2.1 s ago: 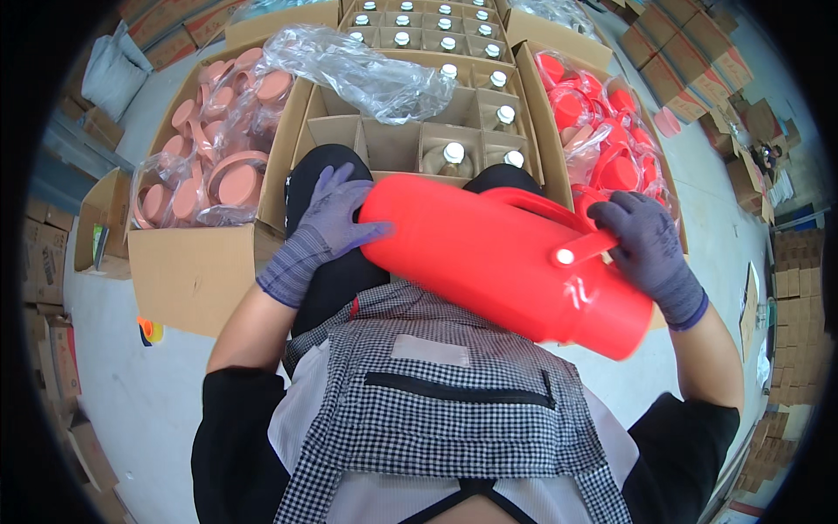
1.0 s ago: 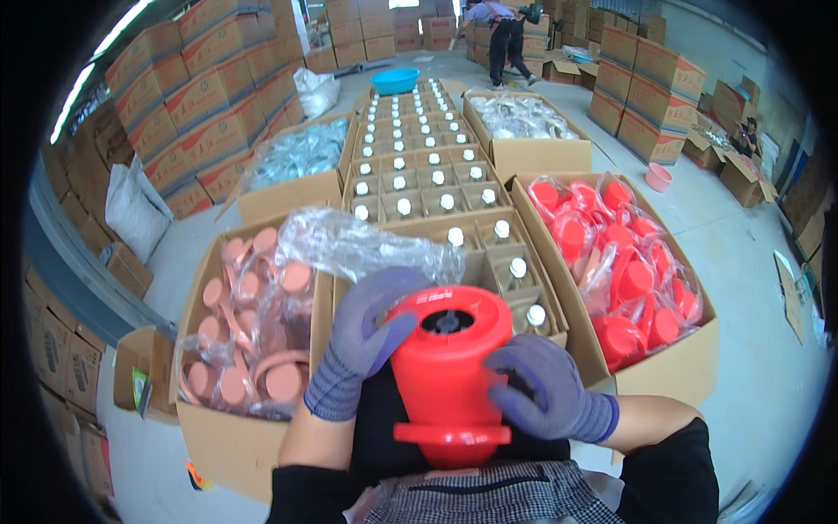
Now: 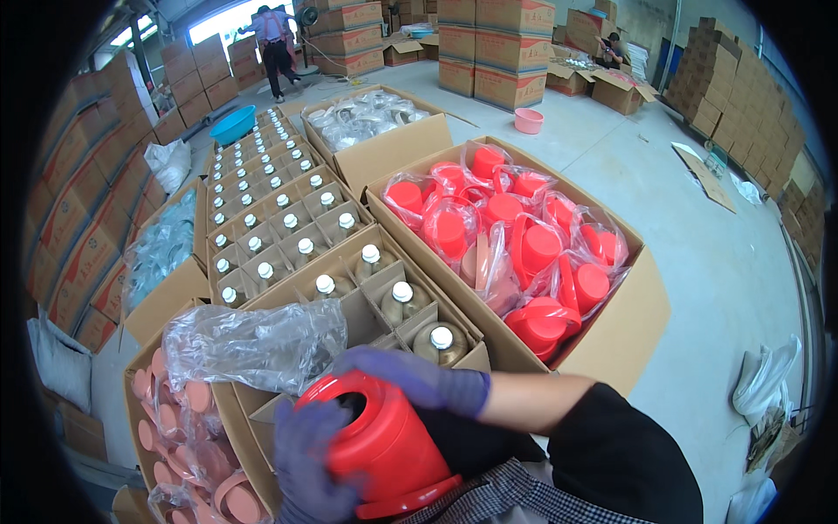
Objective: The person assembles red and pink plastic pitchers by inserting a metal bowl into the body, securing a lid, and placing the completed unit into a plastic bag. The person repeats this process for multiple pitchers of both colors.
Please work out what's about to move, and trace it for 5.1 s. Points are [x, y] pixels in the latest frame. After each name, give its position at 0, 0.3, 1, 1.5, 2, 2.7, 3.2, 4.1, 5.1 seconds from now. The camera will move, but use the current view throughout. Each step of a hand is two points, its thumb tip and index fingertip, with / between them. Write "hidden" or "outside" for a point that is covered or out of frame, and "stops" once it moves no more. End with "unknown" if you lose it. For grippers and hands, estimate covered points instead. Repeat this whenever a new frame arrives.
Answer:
red plastic pitcher body: [390, 465] [386, 452] [402, 470] [364, 459] [364, 459] [364, 459] [364, 459] [397, 505] [394, 460]
red round lid with black center: [348, 413] [328, 399] [350, 427] [297, 316] [296, 309] [429, 321] stops
shiny silver flask liner: [385, 365] [385, 365] [385, 365] [385, 365] [385, 365] [396, 382] [272, 323] [352, 427] [368, 456]
left hand: [371, 466]/[351, 426] [393, 460]/[371, 378] [304, 435]/[295, 397] [263, 328]/[293, 305] [310, 342]/[291, 310] [394, 394]/[391, 366] [245, 344]/[213, 257] [372, 510]/[278, 403] [369, 499]/[360, 425]
right hand: [362, 403]/[338, 385] [302, 357]/[299, 382] [381, 360]/[348, 334] [304, 305]/[292, 262] [309, 323]/[307, 272] [426, 333]/[436, 303] [392, 321]/[375, 355] [408, 458]/[370, 374] [441, 332]/[419, 299]

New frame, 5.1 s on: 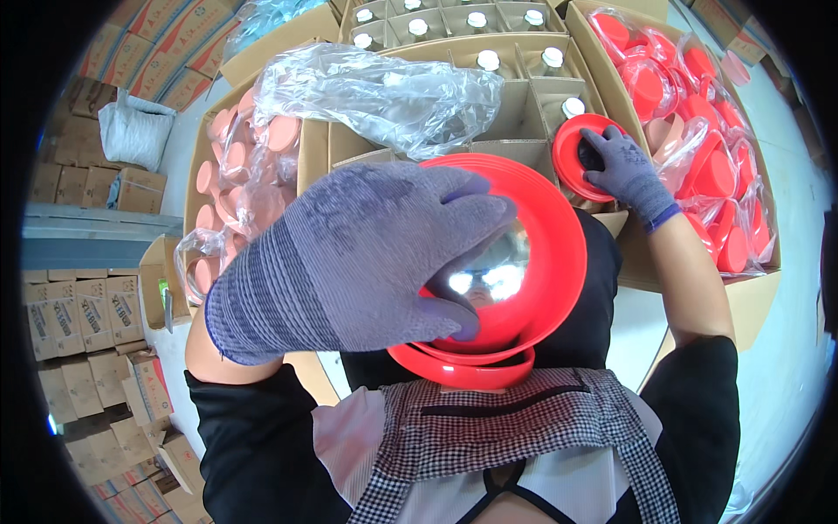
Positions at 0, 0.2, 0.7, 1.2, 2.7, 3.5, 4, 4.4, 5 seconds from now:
red plastic pitcher body: [504, 282] [467, 294] [467, 294] [461, 312] [479, 281] [467, 283] [464, 283] [499, 289] [493, 309]
red round lid with black center: [589, 156] [564, 84] [427, 157] [460, 212] [492, 173] [467, 183] [460, 172] [491, 180] [573, 271]
left hand: [449, 320]/[499, 212] [458, 268]/[481, 138] [308, 272]/[303, 147] [386, 356]/[433, 245] [510, 289]/[495, 194] [397, 198]/[387, 111] [417, 221]/[423, 141] [479, 302]/[476, 245] [497, 212]/[529, 200]
right hand: [590, 175]/[585, 129] [577, 96]/[564, 69] [622, 142]/[594, 103] [527, 203]/[472, 152] [520, 156]/[483, 128] [528, 335]/[463, 246] [520, 270]/[475, 189] [521, 128]/[475, 126] [482, 388]/[503, 338]

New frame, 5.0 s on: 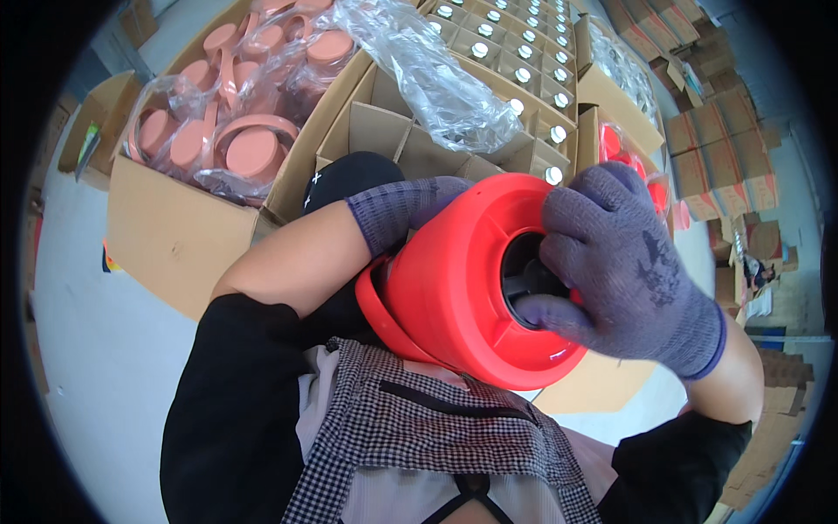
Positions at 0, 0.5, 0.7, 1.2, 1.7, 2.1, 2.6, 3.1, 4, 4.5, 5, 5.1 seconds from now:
red plastic pitcher body: [426, 295] [458, 300] [446, 306] [409, 287] [431, 305] [421, 287] [428, 292] [438, 285] [455, 262] [558, 282] [266, 284] [126, 270]
red round lid with black center: [524, 280] [562, 297] [544, 307] [501, 286] [522, 303] [515, 282] [475, 280] [491, 226] hidden hidden hidden hidden
clear plastic bag: [429, 76] [429, 76] [429, 76] [429, 76] [429, 76] [429, 76] [428, 67] [461, 155] [518, 209] [621, 453] [294, 244] [217, 189]
left hand: [500, 208]/[520, 214] [510, 222]/[525, 230] [514, 232]/[526, 240] [505, 239]/[513, 251] [515, 236]/[526, 248] [492, 177]/[495, 141] [479, 110]/[473, 109] [380, 265]/[401, 256] [319, 238]/[357, 203] [540, 260]/[590, 195] [144, 193]/[168, 85] unknown
right hand: [531, 300]/[560, 264] [599, 316]/[550, 304] [591, 306]/[553, 294] [569, 313]/[548, 285] [559, 280]/[539, 283] [565, 256]/[538, 228] [504, 131]/[510, 125] [518, 317]/[514, 297] [510, 291]/[497, 293] [680, 413]/[684, 391] [731, 281]/[711, 148] [671, 199]/[644, 134]

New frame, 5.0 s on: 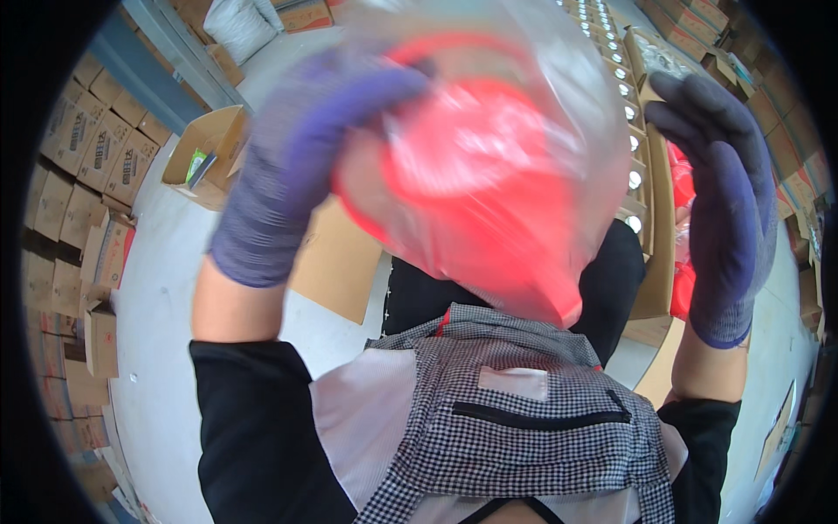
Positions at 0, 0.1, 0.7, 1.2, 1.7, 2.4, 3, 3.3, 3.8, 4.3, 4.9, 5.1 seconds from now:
red plastic pitcher body: [471, 183] [411, 134] [371, 19] [391, 77] [407, 127] [412, 120] stops
clear plastic bag: [504, 144] [451, 124] [382, 36] [395, 83] [409, 126] [412, 117] stops
pink plastic pitcher body: hidden hidden hidden hidden [373, 88] [353, 89] outside [502, 10] [642, 104] [581, 216] [599, 242] [578, 232]
clear plastic bag: hidden hidden hidden hidden hidden [352, 125] [508, 88] [555, 124] stops
pink cup-shaped cap: hidden hidden hidden hidden [373, 73] [343, 49] outside outside [556, 68] [575, 323] [588, 301] [574, 286]
pink round lid with black center: hidden hidden hidden hidden hidden hidden hidden [567, 100] [694, 134] [579, 126] [624, 171] [591, 163]
left hand: [406, 113]/[420, 66] [241, 52]/[262, 6] outside [364, 33]/[377, 22] [391, 105]/[405, 97] [327, 31]/[315, 28] unknown
right hand: [723, 145]/[684, 84] [697, 138]/[671, 104] [545, 229]/[542, 226] [534, 244]/[535, 239] [529, 261]/[532, 253] [521, 245]/[523, 239] [563, 97]/[549, 97] [610, 145]/[617, 147] [713, 134]/[690, 115] [590, 126]/[588, 124] [635, 198]/[648, 177] [594, 185]/[605, 172]

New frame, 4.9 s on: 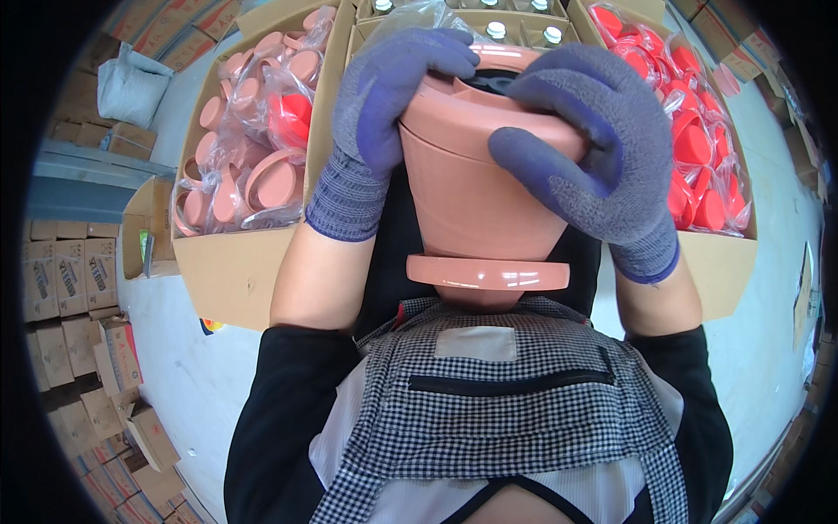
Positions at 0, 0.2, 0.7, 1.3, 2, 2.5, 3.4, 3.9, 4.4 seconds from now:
pink plastic pitcher body: [484, 203] [467, 190] [507, 146] [502, 175] hidden hidden hidden [652, 218] [639, 227]
pink cup-shaped cap: [481, 296] [472, 266] hidden hidden [451, 262] [462, 230] [495, 130] [493, 202] [512, 221]
pink round lid with black center: [491, 89] [456, 91] [479, 76] [493, 78] hidden hidden hidden [768, 240] [733, 243]
left hand: [422, 77]/[447, 65] [419, 94]/[437, 81] [517, 129]/[509, 60] [405, 55]/[413, 45] [454, 254]/[446, 244] [485, 272]/[482, 256] [482, 109]/[491, 96] [489, 177]/[497, 151] [492, 253]/[479, 167]
right hand: [506, 131]/[521, 89] [464, 122]/[476, 97] [512, 77]/[483, 60] [502, 145]/[504, 79] unknown

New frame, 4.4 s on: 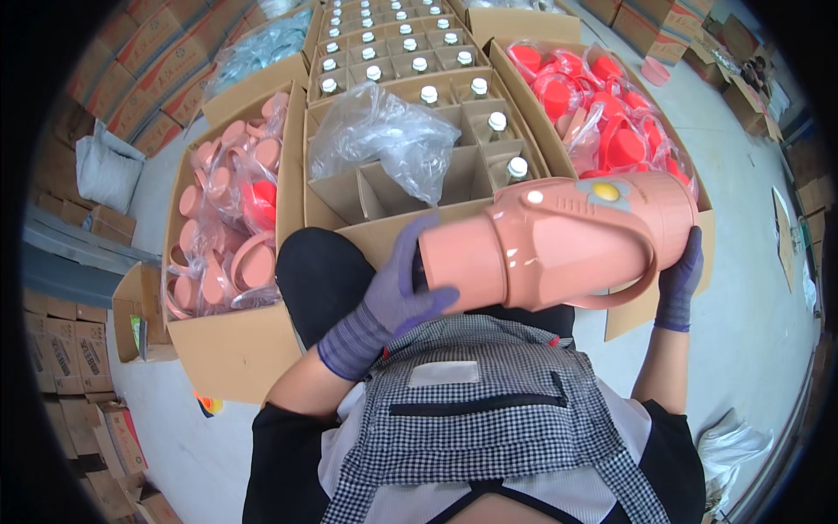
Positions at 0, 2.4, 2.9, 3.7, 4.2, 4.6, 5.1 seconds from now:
pink plastic pitcher body: [583, 238] [445, 206] [445, 206] [445, 206] [445, 206] [445, 206] [451, 262]
pink round lid with black center: [681, 220] [409, 92] [412, 75] [420, 136] [414, 108] stops
shiny silver flask liner: [495, 127] [495, 127] [495, 127] [492, 127] [445, 68] [423, 63] [449, 168]
left hand: [449, 294]/[427, 224] [401, 103]/[385, 84] [416, 87]/[393, 64] [403, 117]/[387, 106] [385, 34]/[427, 47] [395, 124]/[323, 46] [432, 225]/[400, 123]
right hand: [694, 228]/[682, 215] [415, 126]/[413, 79] [414, 105]/[426, 69] [490, 128]/[502, 111] [515, 146]/[473, 129] [497, 7]/[464, 7] [494, 222]/[496, 134]

